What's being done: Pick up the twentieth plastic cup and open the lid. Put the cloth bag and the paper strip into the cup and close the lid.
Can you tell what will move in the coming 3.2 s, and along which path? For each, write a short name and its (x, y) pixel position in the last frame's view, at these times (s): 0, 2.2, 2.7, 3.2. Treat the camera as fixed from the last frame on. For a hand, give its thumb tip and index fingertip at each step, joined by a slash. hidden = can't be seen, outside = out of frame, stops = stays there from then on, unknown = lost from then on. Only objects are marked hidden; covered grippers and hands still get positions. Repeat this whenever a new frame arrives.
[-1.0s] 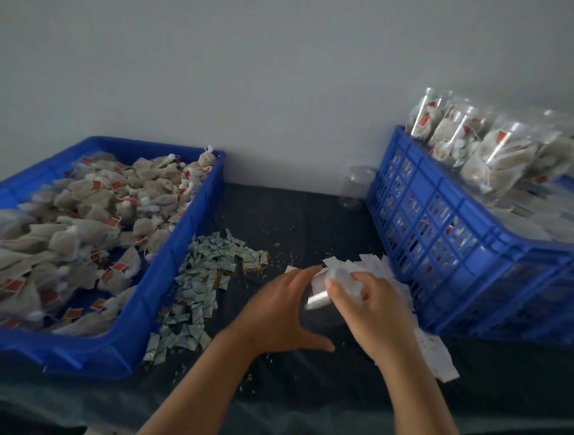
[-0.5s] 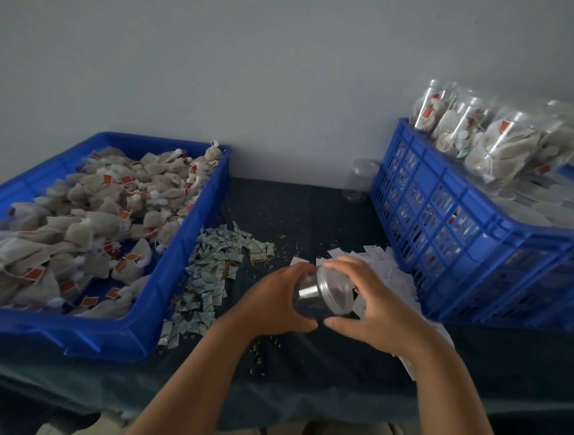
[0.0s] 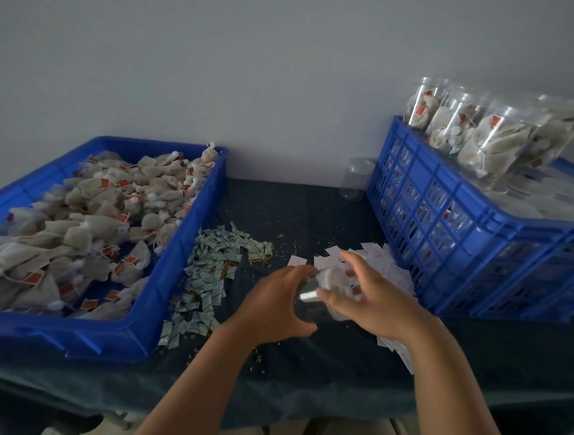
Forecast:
clear plastic jar: (313, 300) hidden hidden (268, 278)
bunch of cloth bags with red tags: hidden (102, 312) (99, 239) (263, 222)
right hand: (319, 298)/(330, 251) (123, 319)/(113, 309) (102, 230)/(98, 230) (254, 219)/(253, 212)

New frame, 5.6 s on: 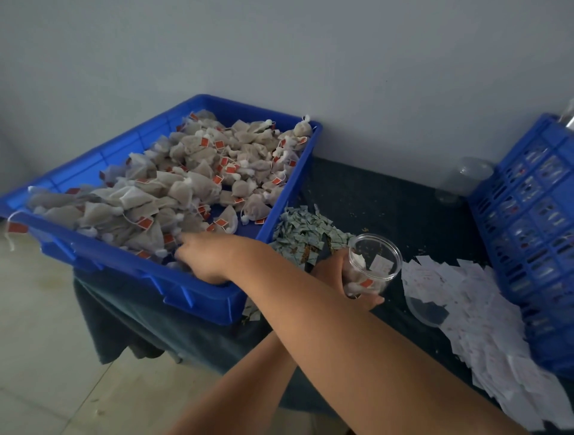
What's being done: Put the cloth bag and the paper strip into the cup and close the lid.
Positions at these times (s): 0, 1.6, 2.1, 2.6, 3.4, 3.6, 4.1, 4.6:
bunch of cloth bags with red tags: hidden hidden hidden (376, 265) (382, 263) (382, 263) (381, 263) (366, 271)
small green sachet: hidden hidden hidden (388, 227) (358, 257) stops
white paper slip: hidden hidden hidden hidden (482, 305) (495, 298) (446, 265) (364, 264)

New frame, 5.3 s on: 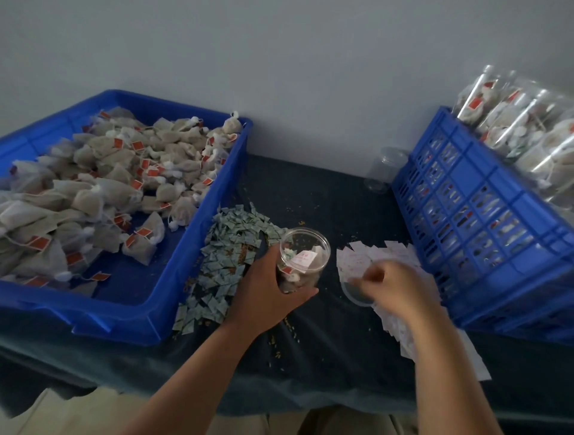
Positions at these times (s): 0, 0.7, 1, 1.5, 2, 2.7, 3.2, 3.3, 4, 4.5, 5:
clear plastic lid: (359, 290) (379, 283) (350, 253) (307, 246) (303, 248) (307, 248) (308, 249) (306, 251) (307, 253) stops
right hand: (347, 280)/(362, 283) (390, 259)/(376, 270) (354, 249)/(344, 244) (310, 234)/(310, 214) (308, 281)/(284, 230) (326, 290)/(310, 228) (329, 280)/(285, 224) (319, 275)/(279, 238) (275, 245)/(318, 241) stops

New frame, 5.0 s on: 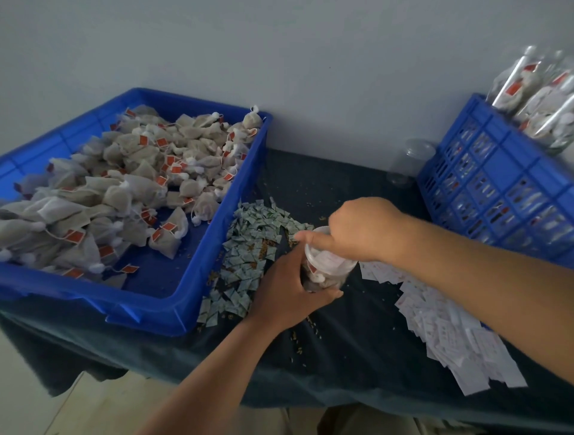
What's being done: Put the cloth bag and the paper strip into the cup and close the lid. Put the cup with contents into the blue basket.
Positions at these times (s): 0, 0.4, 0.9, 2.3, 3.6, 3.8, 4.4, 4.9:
clear plastic jar: (326, 267) (319, 267) (324, 263) outside outside stops
clear plastic lid: (331, 251) (325, 250) (329, 249) outside outside stops
bunch of cloth bags with red tags: (318, 279) hidden hidden outside outside stops
clear plastic jar: (411, 163) (411, 163) (411, 163) (411, 163) (411, 163) (411, 163) (398, 162) (375, 194)
clear plastic lid: (420, 149) (420, 149) (420, 149) (420, 149) (420, 149) (420, 149) (403, 145) (390, 169)
left hand: (341, 292)/(322, 248) (336, 289)/(322, 255) (339, 291)/(324, 248) outside (336, 236)/(321, 253) stops
right hand: (299, 243)/(343, 235) (313, 271)/(307, 228) (308, 280)/(340, 221) outside (380, 222)/(387, 217) (395, 181)/(416, 159) (393, 155)/(414, 146) (376, 174)/(393, 154)

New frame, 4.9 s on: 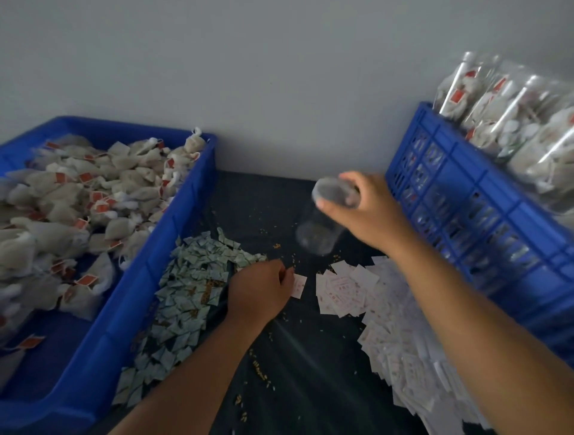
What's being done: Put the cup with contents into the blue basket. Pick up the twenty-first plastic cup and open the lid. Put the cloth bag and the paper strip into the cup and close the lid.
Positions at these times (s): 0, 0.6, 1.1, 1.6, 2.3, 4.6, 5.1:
clear plastic jar: (324, 220) (322, 303) (324, 333) (307, 322) (294, 304) hidden (256, 295)
clear plastic lid: (335, 192) (354, 293) (342, 336) (331, 323) (384, 297) (305, 345) (305, 345)
bunch of cloth bags with red tags: hidden hidden hidden hidden hidden (10, 283) (260, 216)
left hand: (289, 268)/(277, 286) (353, 345)/(327, 268) (332, 365)/(325, 303) (325, 363)/(313, 295) (313, 355)/(296, 287) unknown
right hand: (319, 201)/(339, 174) (343, 283)/(349, 311) (335, 322)/(341, 318) (312, 334)/(324, 260) (361, 333)/(384, 266) outside/(14, 267) (260, 212)/(257, 211)

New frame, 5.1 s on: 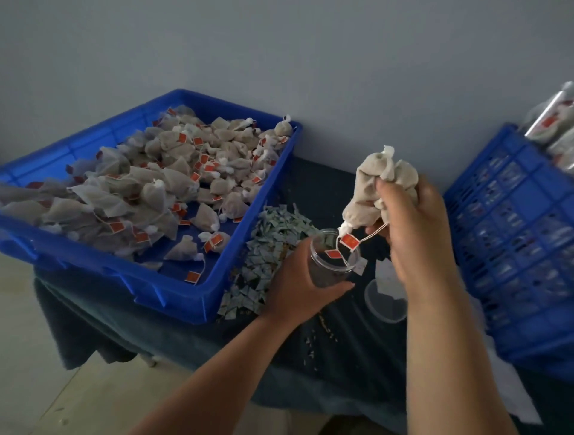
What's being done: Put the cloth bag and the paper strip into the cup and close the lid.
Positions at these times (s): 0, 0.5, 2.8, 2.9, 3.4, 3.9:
bunch of cloth bags with red tags: (378, 187) (372, 204) (326, 274) stops
bunch of cloth bags with red tags: (187, 248) (187, 248) (246, 193) (289, 174) (359, 218) (362, 251)
right hand: (382, 182)/(375, 183) (364, 200)/(371, 212) (260, 163)/(252, 157) (303, 146)/(292, 139) (370, 182)/(363, 181) (368, 270)/(366, 234)

